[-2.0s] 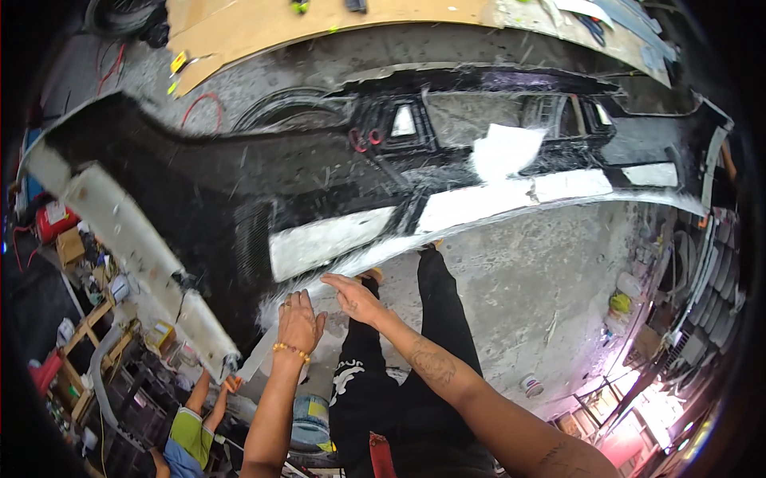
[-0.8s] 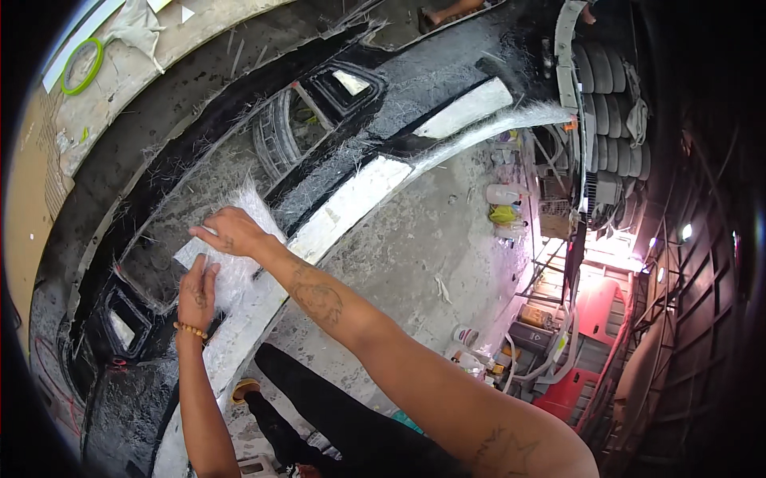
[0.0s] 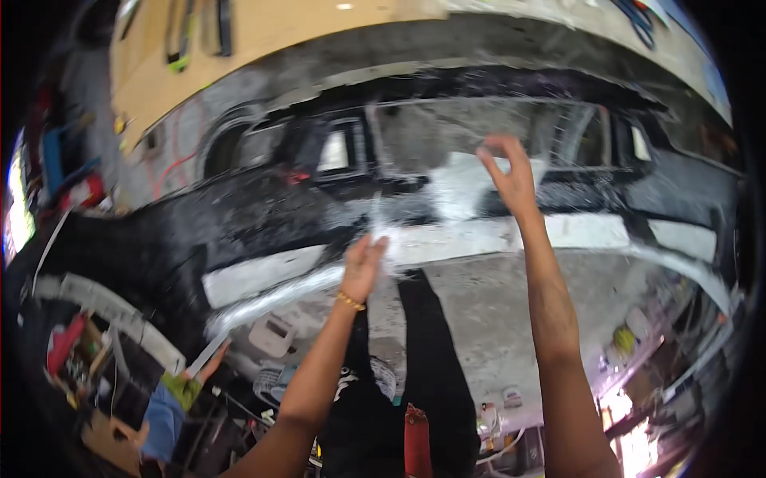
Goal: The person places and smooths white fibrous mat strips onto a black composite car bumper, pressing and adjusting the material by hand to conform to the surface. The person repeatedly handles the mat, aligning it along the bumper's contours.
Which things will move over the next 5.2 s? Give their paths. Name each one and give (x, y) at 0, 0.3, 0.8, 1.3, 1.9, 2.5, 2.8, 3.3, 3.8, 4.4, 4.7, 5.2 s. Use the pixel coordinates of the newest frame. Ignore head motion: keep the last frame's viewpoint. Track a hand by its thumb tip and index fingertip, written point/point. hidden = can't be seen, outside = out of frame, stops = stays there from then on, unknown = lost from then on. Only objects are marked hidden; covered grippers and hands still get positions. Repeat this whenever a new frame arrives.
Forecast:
white fiberglass mat sheet: (503, 185) (526, 205) stops
small white fiberglass tuft: (383, 243) (374, 282) (292, 322) (288, 323) (289, 324) (292, 326) (284, 333) (271, 336) (241, 334) (240, 327) (235, 333) (232, 335)
left hand: (383, 240)/(384, 251) (362, 279)/(361, 277) (260, 341)/(264, 340) (256, 336)/(254, 333) (259, 344)/(256, 343) (260, 339)/(257, 334) (249, 343)/(248, 338) (238, 346)/(240, 347) (215, 384)/(200, 372) (232, 357)/(225, 346) (229, 362)/(221, 352) (227, 399)/(217, 386)
right hand: (479, 154)/(489, 142) (357, 267)/(356, 261) (277, 314)/(280, 311) (270, 329)/(270, 323) (265, 320)/(270, 317) (274, 330)/(277, 330) (259, 344)/(268, 338) (249, 346)/(252, 341) (222, 338)/(227, 334) (233, 338)/(227, 330) (238, 346)/(222, 339) (237, 353)/(219, 343)

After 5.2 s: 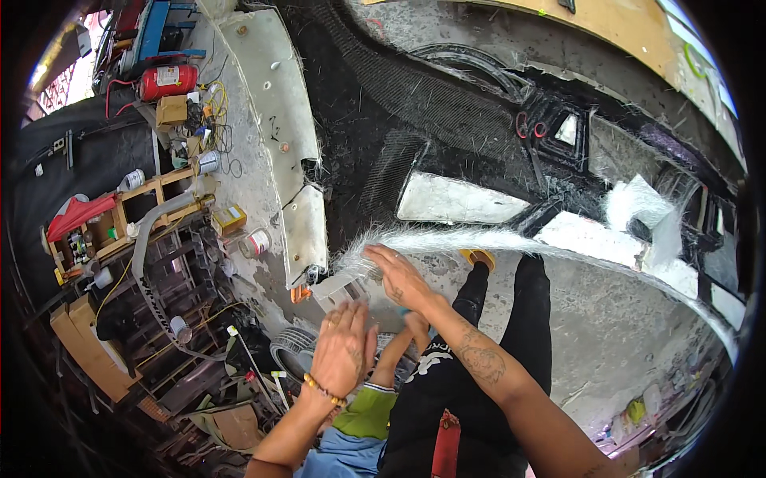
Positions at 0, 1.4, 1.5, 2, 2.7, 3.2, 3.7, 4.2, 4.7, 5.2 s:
frayed white fiberglass sheet: (621, 206) (608, 209) (614, 216) (628, 223) (620, 239) (623, 224) (611, 221) (643, 199) stops
fluffy white fiberglass piece: hidden hidden hidden hidden hidden hidden hidden (544, 192) (548, 251) (518, 276)
left hand: (371, 330)/(364, 307) (596, 212)/(574, 205) (599, 222)/(573, 211) (606, 221)/(597, 203) (636, 238)/(637, 220) (631, 186)/(619, 188) (624, 192)/(618, 198) (528, 184)/(526, 194) (541, 242)/(533, 238) (525, 240)/(511, 252)
right hand: (382, 276)/(365, 255) (617, 227)/(615, 225) (619, 235)/(618, 232) (630, 245)/(628, 241) (655, 233)/(656, 225) (641, 177)/(640, 194) (617, 172)/(621, 195) (647, 176)/(645, 177) (561, 242)/(559, 244) (529, 233)/(525, 255)

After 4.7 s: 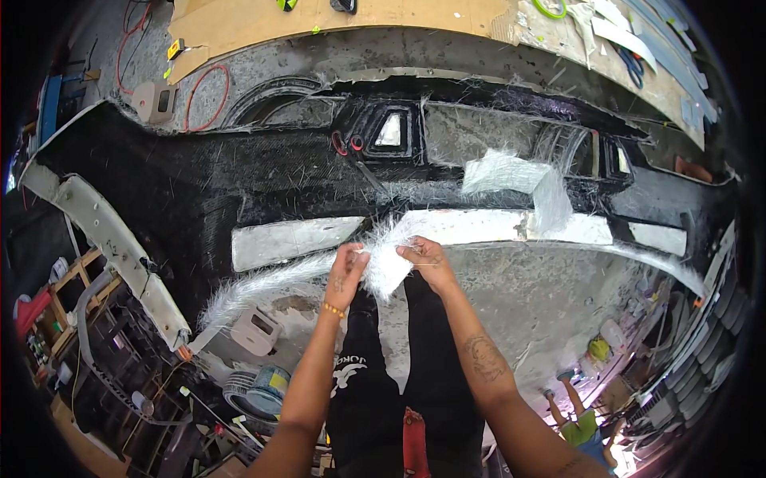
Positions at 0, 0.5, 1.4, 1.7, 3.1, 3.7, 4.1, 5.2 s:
fluffy white fiberglass piece: (385, 261) (356, 296) (360, 292) (369, 282) (472, 233) (484, 227) (408, 210) (220, 315)
left hand: (370, 257)/(366, 252) (352, 260)/(345, 274) (366, 257)/(353, 268) (366, 249)/(361, 264) (453, 210)/(446, 225) (471, 204)/(456, 220) (388, 194)/(394, 224) (233, 323)/(240, 331)
right hand: (398, 248)/(400, 249) (357, 252)/(366, 269) (375, 237)/(387, 260) (381, 228)/(389, 255) (477, 183)/(479, 206) (497, 180)/(496, 206) (527, 164)/(523, 182) (243, 310)/(246, 306)

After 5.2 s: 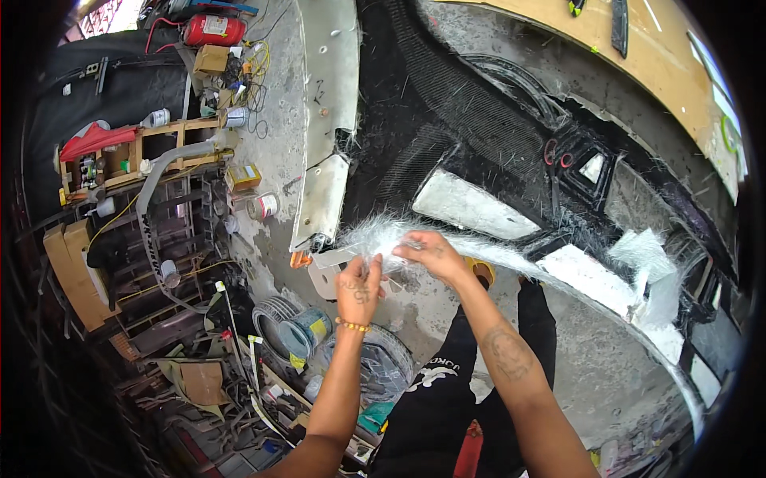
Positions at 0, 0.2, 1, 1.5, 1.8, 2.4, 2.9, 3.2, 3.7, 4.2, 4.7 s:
fluffy white fiberglass piece: (381, 243) (355, 247) (353, 241) (359, 241) (358, 240) (363, 238) (362, 237) (356, 239) (349, 241) stops
wispy white fiberglass scrap: hidden hidden hidden hidden hidden hidden hidden hidden (649, 284) (647, 282) (642, 301)
left hand: (379, 259)/(378, 270) (350, 267)/(347, 271) (351, 292)/(340, 253) (344, 290)/(338, 254) (363, 298)/(354, 256) (356, 294)/(344, 250) (371, 287)/(352, 249) (357, 296)/(338, 253) (437, 323)/(443, 301) (558, 294)/(552, 289) (600, 307)/(595, 304)
right hand: (395, 251)/(396, 249) (362, 247)/(367, 244) (357, 243)/(369, 232) (371, 238)/(379, 231) (368, 240)/(376, 232) (400, 231)/(406, 226) (375, 236)/(389, 227) (371, 250)/(356, 241) (489, 265)/(488, 259) (642, 279)/(652, 277) (615, 295)/(612, 299)

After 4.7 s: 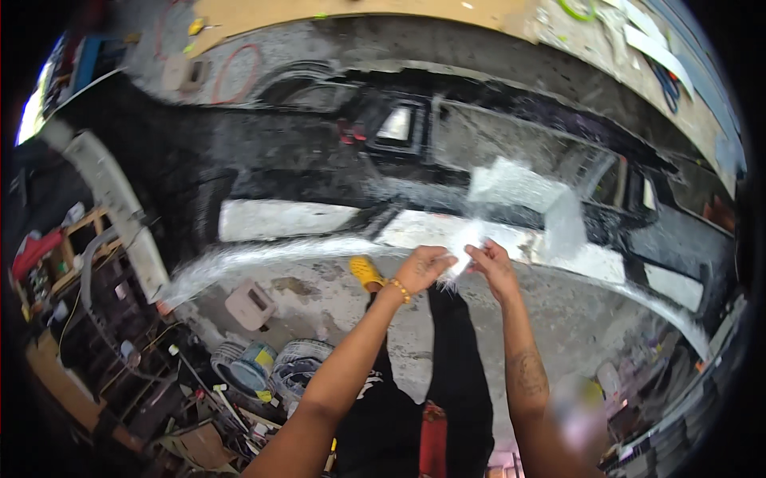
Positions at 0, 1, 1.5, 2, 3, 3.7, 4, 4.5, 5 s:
wispy white fiberglass scrap: (462, 252) (190, 310) (196, 317) (209, 311) (204, 319) (158, 332) (143, 330) (132, 305) (134, 296)
left hand: (455, 264)/(452, 262) (256, 298)/(255, 287) (257, 309)/(254, 302) (257, 304)/(255, 299) (247, 304)/(250, 300) (210, 317)/(208, 313) (197, 315)/(198, 314) (166, 312)/(164, 306) (203, 318)/(194, 296)
right hand: (470, 245)/(473, 250) (258, 260)/(280, 283) (278, 259)/(299, 280) (302, 259)/(305, 257) (314, 284)/(313, 283) (219, 310)/(224, 301) (203, 306)/(210, 302) (196, 287)/(204, 284) (191, 284)/(197, 281)

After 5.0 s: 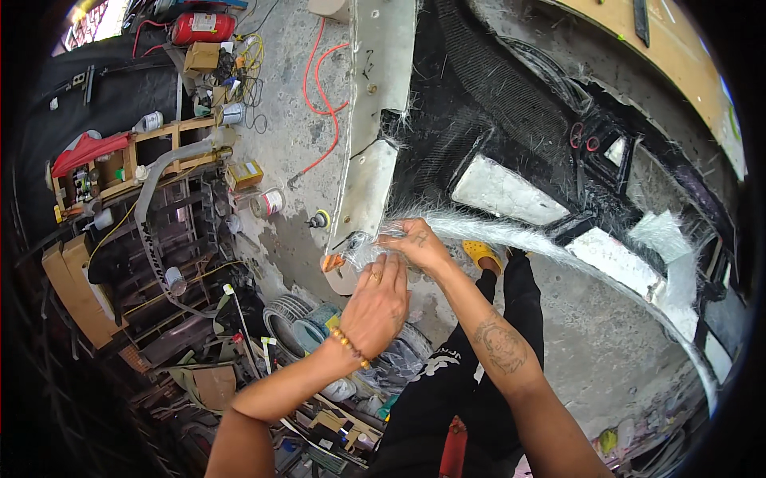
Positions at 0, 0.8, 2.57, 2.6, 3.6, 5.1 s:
left hand: (404, 292)/(399, 261) (373, 287)/(368, 251) (381, 292)/(376, 250) (381, 292)/(376, 250) (370, 331)/(377, 294) (348, 325)/(347, 304)
right hand: (377, 241)/(380, 238) (383, 232)/(388, 227) (387, 274)/(389, 239) (389, 273)/(390, 239) (380, 291)/(382, 241) (363, 286)/(363, 248)

